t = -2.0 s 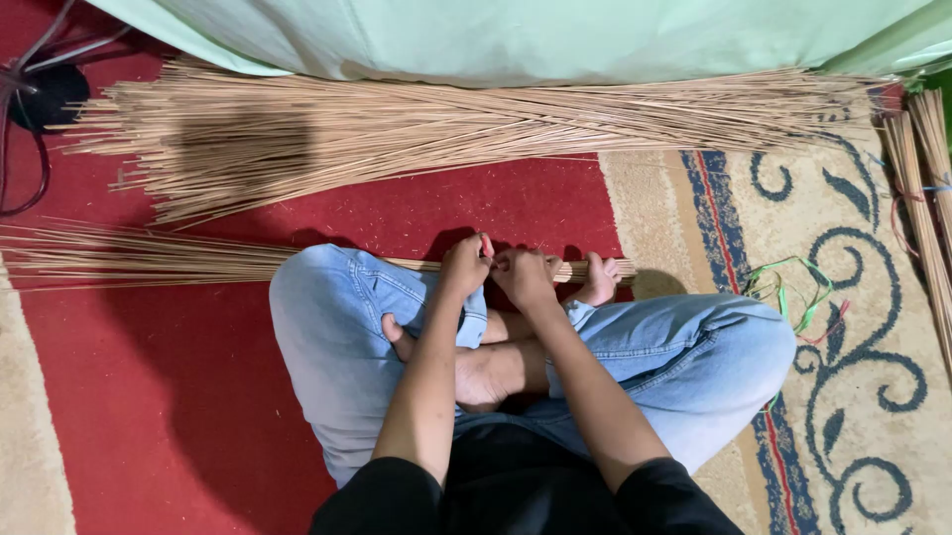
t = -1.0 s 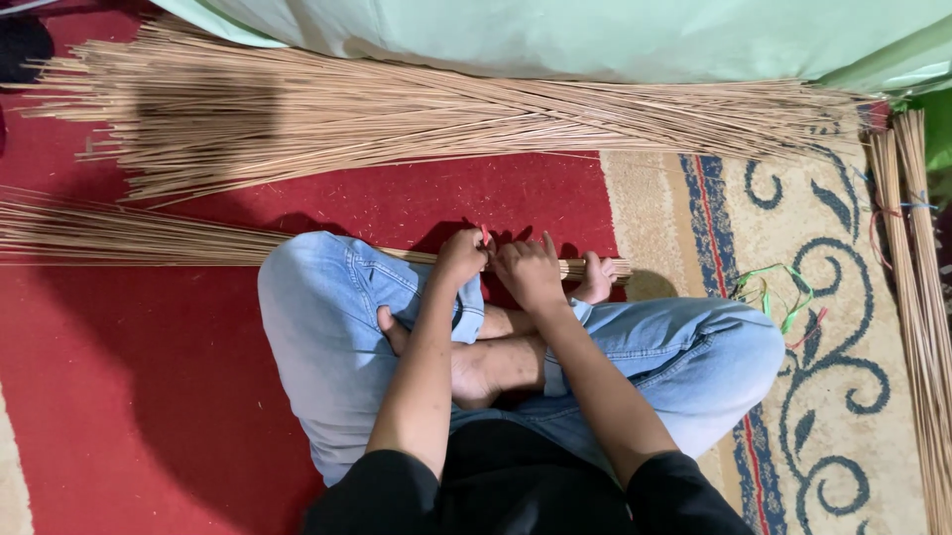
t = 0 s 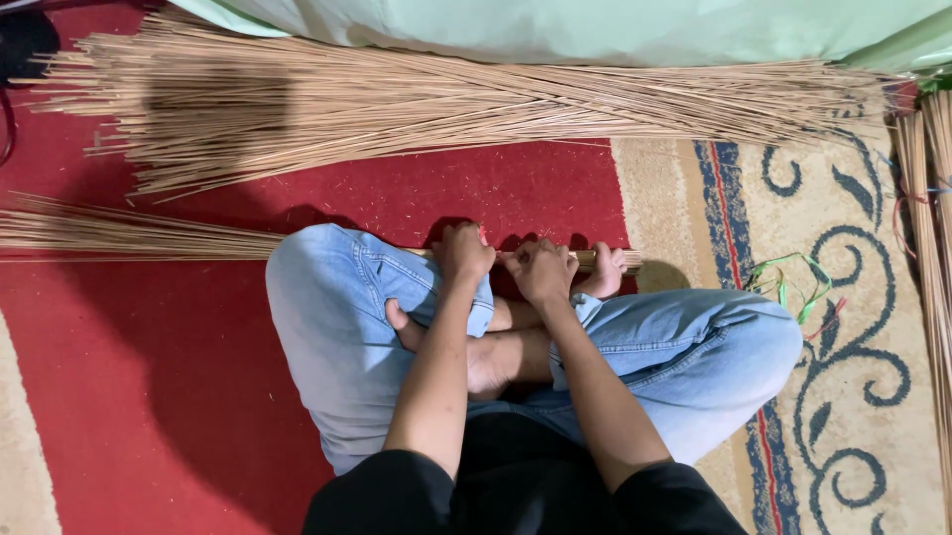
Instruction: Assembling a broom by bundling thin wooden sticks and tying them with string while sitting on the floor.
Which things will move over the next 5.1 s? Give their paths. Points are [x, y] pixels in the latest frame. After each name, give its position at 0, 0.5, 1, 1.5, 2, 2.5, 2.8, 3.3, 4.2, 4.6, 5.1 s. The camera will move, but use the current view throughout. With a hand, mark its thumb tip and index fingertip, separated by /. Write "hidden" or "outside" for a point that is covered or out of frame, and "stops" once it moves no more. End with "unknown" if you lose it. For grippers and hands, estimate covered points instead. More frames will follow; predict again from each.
right hand: [511, 260]/[518, 260] [506, 253]/[504, 243] [505, 253]/[508, 249] [498, 268]/[510, 262] [497, 264]/[516, 259] [504, 262]/[507, 263] [505, 258]/[505, 263] [507, 260]/[508, 269] [495, 256]/[497, 249] stops

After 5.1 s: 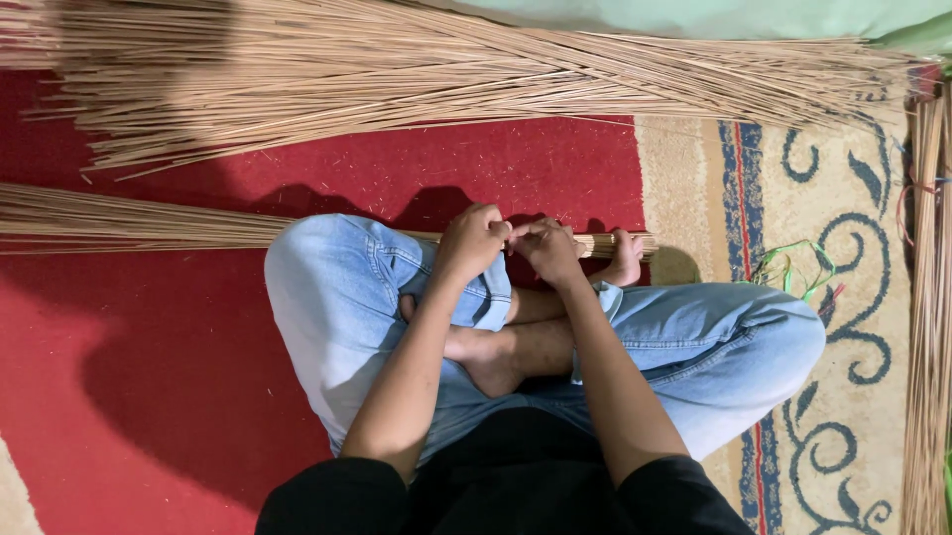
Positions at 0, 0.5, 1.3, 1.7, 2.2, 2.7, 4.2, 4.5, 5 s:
bundle of thin sticks tied with red string: [268, 232] [270, 227] [264, 233] [383, 209] [376, 313] [425, 332] [454, 337] [461, 345] [461, 353]
left hand: [504, 222]/[501, 233] [495, 219]/[500, 230] [483, 224]/[480, 215] [546, 236]/[557, 218] [548, 308]/[533, 287] [539, 317]/[531, 293] [622, 312]/[599, 300] [616, 328]/[606, 295] [694, 277]/[684, 272]
right hand: [509, 243]/[507, 233] [514, 240]/[511, 235] [550, 245]/[551, 224] [612, 242]/[620, 209] [653, 286]/[683, 275] [819, 258]/[725, 216] [810, 245]/[786, 283] stops

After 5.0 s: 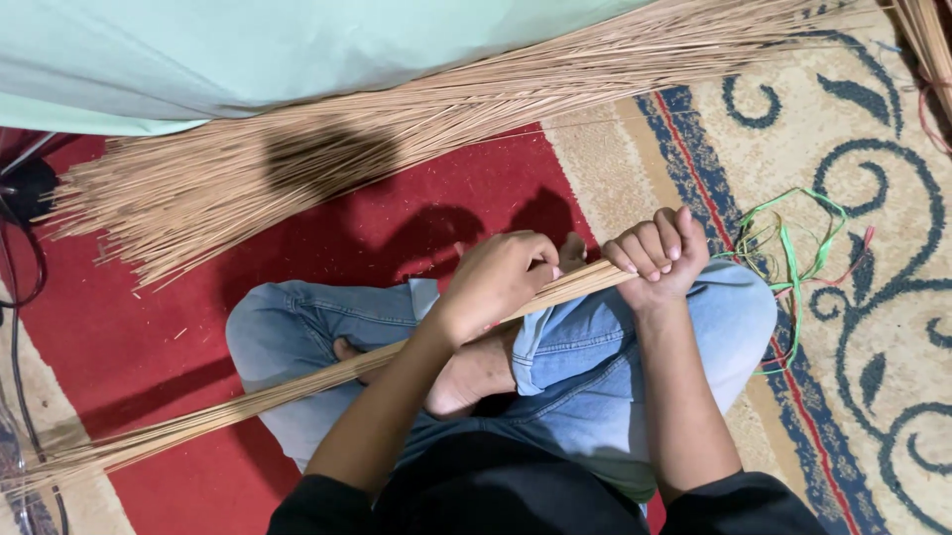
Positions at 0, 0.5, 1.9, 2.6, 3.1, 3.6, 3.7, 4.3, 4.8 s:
bundle of thin sticks tied with red string: [312, 383] [319, 384] [304, 376] [319, 367] [325, 361] [325, 355] [323, 357] [328, 357] [537, 297]
left hand: [557, 269]/[556, 266] [490, 269]/[466, 281] [518, 301]/[502, 294] [511, 318]/[493, 294] [521, 307]/[503, 293] [531, 296]/[518, 278] [532, 296]/[517, 279] [374, 352]/[355, 344] [356, 353]/[346, 335]
right hand: [684, 206]/[677, 254] [680, 202]/[672, 249] [652, 189]/[654, 219] [703, 189]/[673, 234] [678, 192]/[672, 245] [680, 195]/[676, 247] [678, 194]/[675, 243] [715, 224]/[654, 195] [641, 261]/[616, 254]

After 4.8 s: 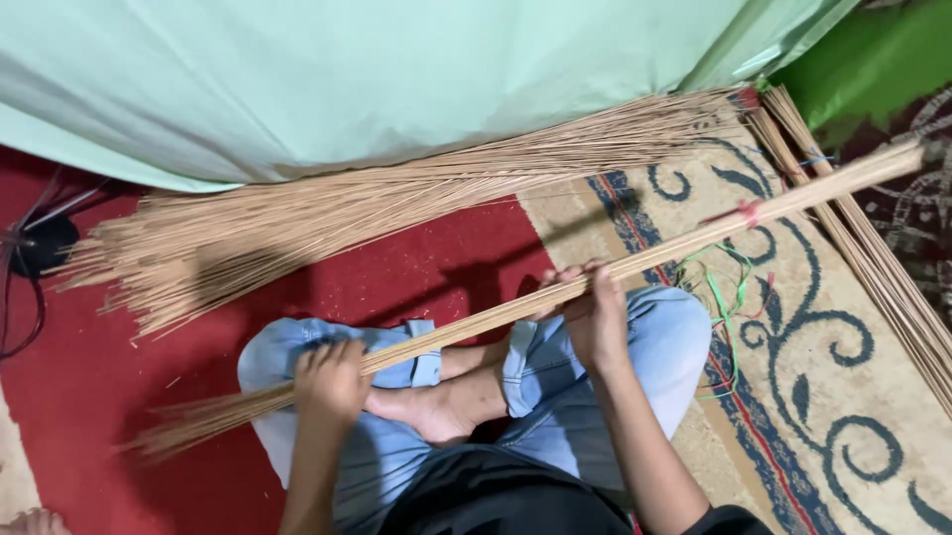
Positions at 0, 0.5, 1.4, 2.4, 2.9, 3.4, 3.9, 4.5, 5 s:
bundle of thin sticks tied with red string: [528, 305] [689, 255] [664, 346] [417, 352] [391, 287] [270, 286] [467, 141] [585, 261] [683, 302]
left hand: [368, 368]/[361, 351] [506, 377]/[502, 376] [635, 419]/[633, 407] [303, 382]/[275, 398] [401, 353]/[390, 314] [329, 254]/[342, 258] [381, 276]/[384, 288] [329, 273]/[337, 269] [415, 181]/[431, 194]
right hand: [606, 267]/[588, 265] [649, 247]/[667, 234] [663, 272]/[659, 271] [551, 288]/[538, 285] [528, 260]/[517, 265] [426, 293]/[418, 221] [443, 178]/[444, 173] [690, 226]/[677, 264] [613, 274]/[595, 267]

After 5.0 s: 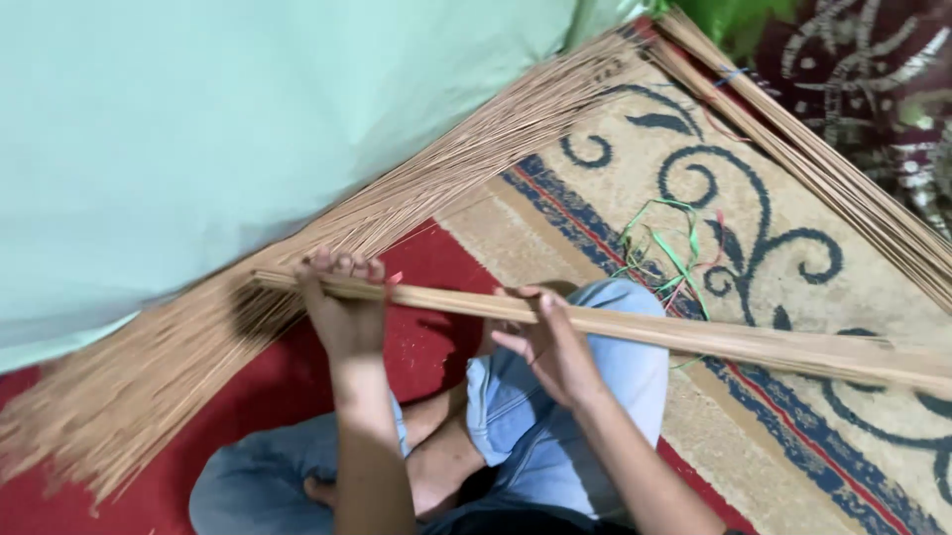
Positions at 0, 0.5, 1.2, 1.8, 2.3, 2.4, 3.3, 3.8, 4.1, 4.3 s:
bundle of thin sticks tied with red string: [617, 325] [692, 302] [794, 223] [839, 162] [760, 80] stops
left hand: [298, 265]/[324, 270] [468, 177]/[481, 182] [684, 103]/[655, 95] [686, 151]/[681, 142] [646, 178]/[651, 166] [575, 198]/[577, 190] [327, 350]/[283, 333] [359, 340]/[312, 328] stops
right hand: [543, 300]/[523, 295] [697, 265]/[695, 243] [796, 191]/[773, 199] [821, 144]/[802, 152] [800, 140]/[782, 166] [783, 145]/[763, 164] [399, 293]/[400, 280] [394, 249]/[396, 220] [369, 244]/[370, 226] [346, 284]/[335, 275]

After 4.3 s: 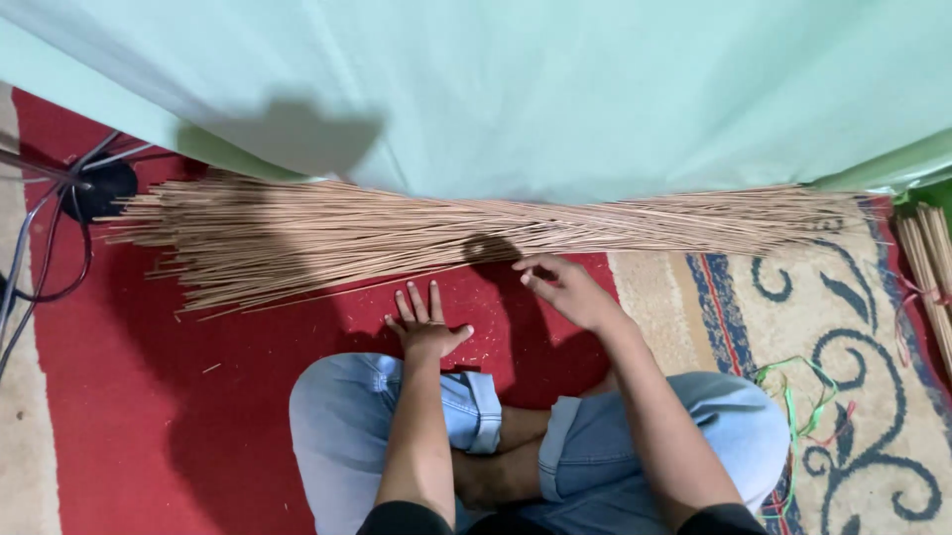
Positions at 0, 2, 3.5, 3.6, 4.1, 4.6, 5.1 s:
single thin wooden stick: [446, 270] [474, 297] [693, 390] [686, 383] [698, 403] [687, 395] [686, 425]
left hand: [469, 325]/[432, 283] [435, 321]/[422, 322] [435, 395]/[427, 394] [413, 392]/[406, 391] [418, 410]/[412, 387] [458, 421]/[440, 421] [405, 431]/[403, 429]

